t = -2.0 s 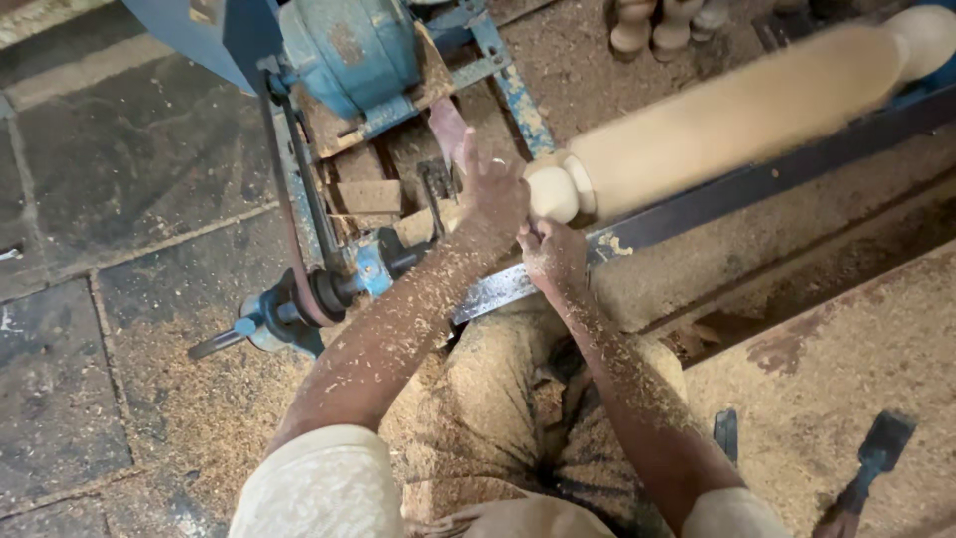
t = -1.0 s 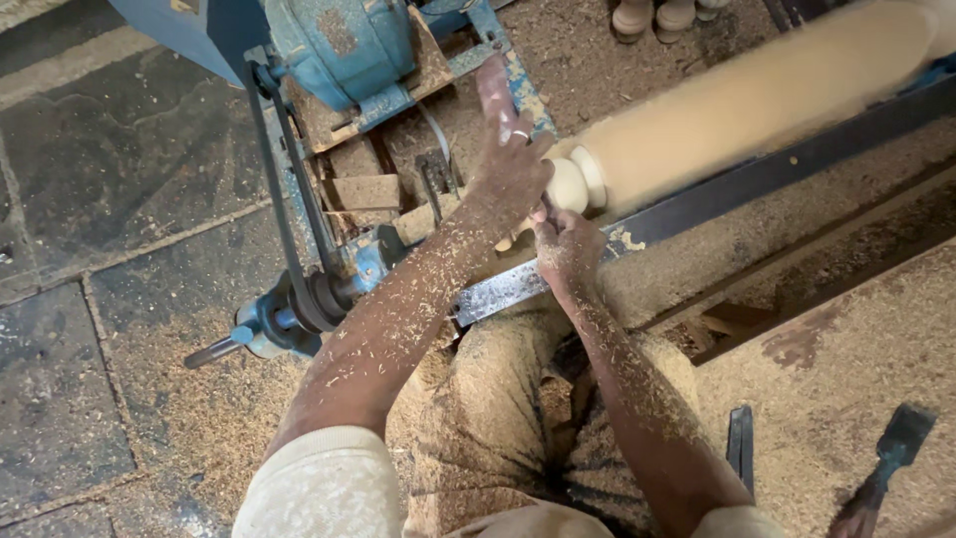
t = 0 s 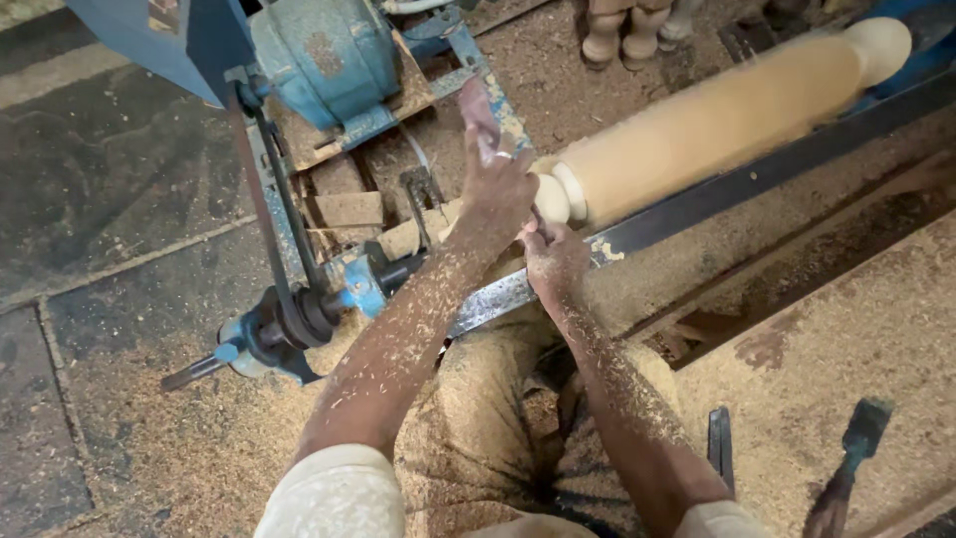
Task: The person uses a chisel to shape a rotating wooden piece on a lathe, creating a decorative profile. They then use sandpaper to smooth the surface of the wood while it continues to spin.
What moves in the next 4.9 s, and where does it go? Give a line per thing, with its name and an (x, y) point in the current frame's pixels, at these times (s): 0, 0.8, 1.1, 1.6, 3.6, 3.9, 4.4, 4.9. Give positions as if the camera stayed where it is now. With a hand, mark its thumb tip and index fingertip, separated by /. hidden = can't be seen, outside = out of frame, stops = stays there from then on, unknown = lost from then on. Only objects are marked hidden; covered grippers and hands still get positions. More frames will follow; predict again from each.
reddish sandpaper strip: (491, 142) (507, 128) (463, 154) (485, 141) (467, 158) (482, 148) (512, 132) (507, 138)
left hand: (526, 194)/(521, 186) (528, 187)/(526, 177) (507, 202)/(504, 196) (514, 200)/(515, 187) (497, 213)/(509, 198) (547, 224)/(555, 205) (540, 176)/(538, 167) (542, 181)/(538, 165)
right hand: (527, 227)/(533, 234) (530, 219)/(530, 232) (518, 222)/(531, 232) (523, 219)/(534, 227) (521, 226)/(535, 228) (526, 222)/(537, 223) (539, 219)/(543, 233) (544, 214)/(554, 224)

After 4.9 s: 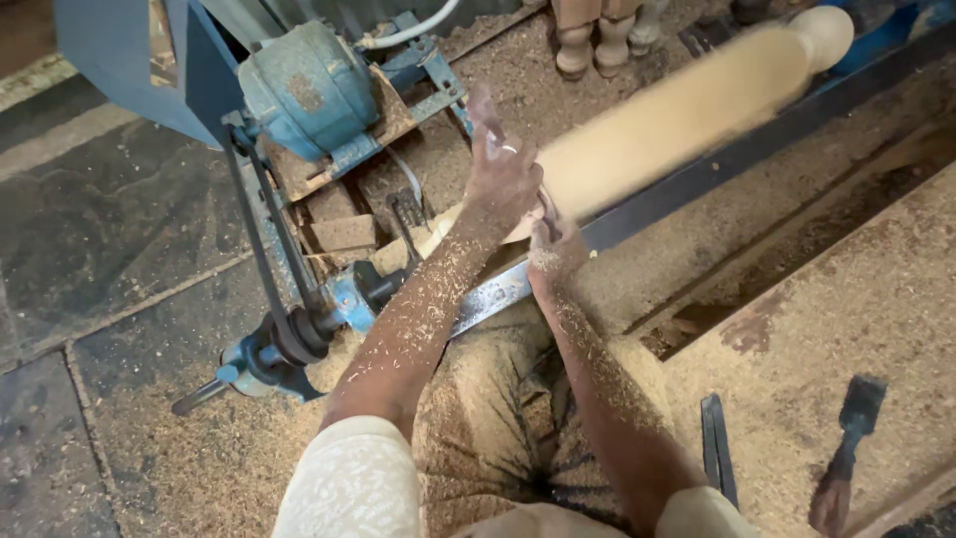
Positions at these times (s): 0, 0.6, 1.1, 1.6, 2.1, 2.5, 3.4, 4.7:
reddish sandpaper strip: (499, 149) (528, 213) (526, 215) (516, 223) (518, 220) (540, 201) (508, 220) (450, 188)
left hand: (533, 188)/(528, 173) (526, 198)/(523, 198) (521, 197)/(520, 185) (518, 202)/(512, 183) (518, 203)/(510, 189) (527, 187)/(525, 177) (506, 211)/(501, 188) (497, 220)/(488, 214)
right hand: (537, 220)/(547, 230) (534, 252)/(539, 215) (531, 273)/(535, 232) (533, 263)/(530, 229) (529, 268)/(530, 225) (547, 237)/(555, 205) (535, 270)/(529, 229) (506, 245)/(522, 250)

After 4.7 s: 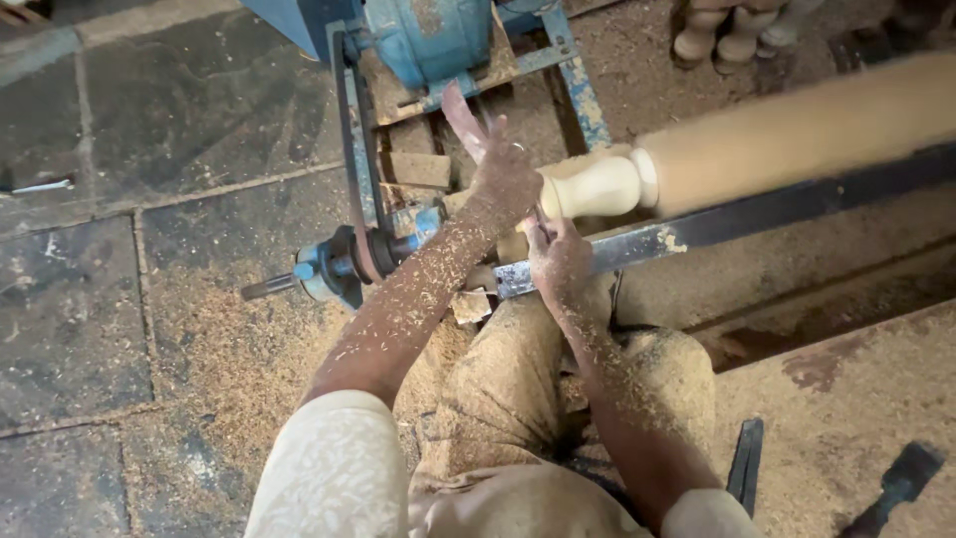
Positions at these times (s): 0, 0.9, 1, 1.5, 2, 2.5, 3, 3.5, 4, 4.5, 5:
reddish sandpaper strip: (481, 149) (482, 156) (485, 150) (481, 151) (486, 149) (488, 146) (486, 144) (511, 152) (513, 169) (519, 145) (576, 185)
left hand: (524, 193)/(517, 185) (526, 193)/(524, 187) (526, 196)/(524, 189) (524, 200)/(520, 188) (537, 183)/(533, 182) (536, 187)/(535, 181) (535, 186)/(535, 180) (547, 214)/(558, 205) (526, 226)/(537, 224) (535, 212)/(552, 202) (572, 185)/(581, 181)
right hand: (528, 221)/(544, 230) (527, 227)/(542, 237) (529, 224)/(543, 234) (529, 220)/(543, 232) (533, 215)/(548, 231) (535, 215)/(550, 232) (536, 210)/(552, 228) (551, 246)/(557, 235) (543, 274)/(547, 241) (547, 231)/(555, 239) (568, 215)/(578, 238)

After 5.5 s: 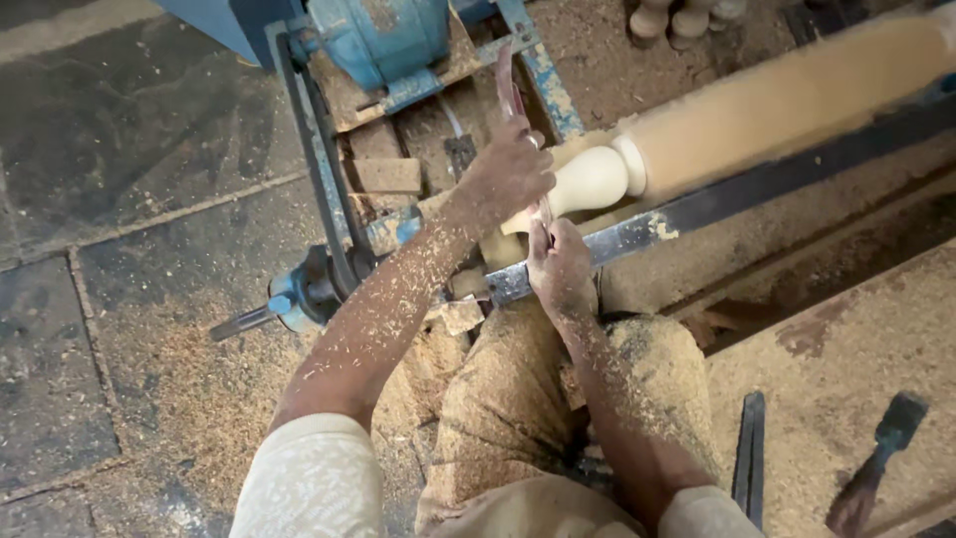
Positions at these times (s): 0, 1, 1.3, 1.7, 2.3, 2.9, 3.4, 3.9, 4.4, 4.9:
reddish sandpaper strip: (521, 131) (514, 144) (513, 144) (510, 136) (475, 149) (513, 198) (519, 183) (508, 197) (511, 156) (488, 125)
left hand: (535, 184)/(536, 190) (530, 190)/(532, 177) (537, 181)/(535, 174) (538, 167)/(533, 169) (568, 195)/(520, 196) (552, 181)/(529, 177) (546, 180)/(542, 152) (540, 186)/(536, 158) (537, 182)/(530, 168) (530, 166)/(531, 164)
right hand: (537, 226)/(552, 246) (534, 228)/(543, 245) (535, 227)/(543, 243) (531, 223)/(538, 235) (532, 238)/(537, 218) (536, 276)/(549, 222) (537, 269)/(544, 225) (543, 252)/(539, 219) (545, 194)/(548, 191) (538, 209)/(554, 220)

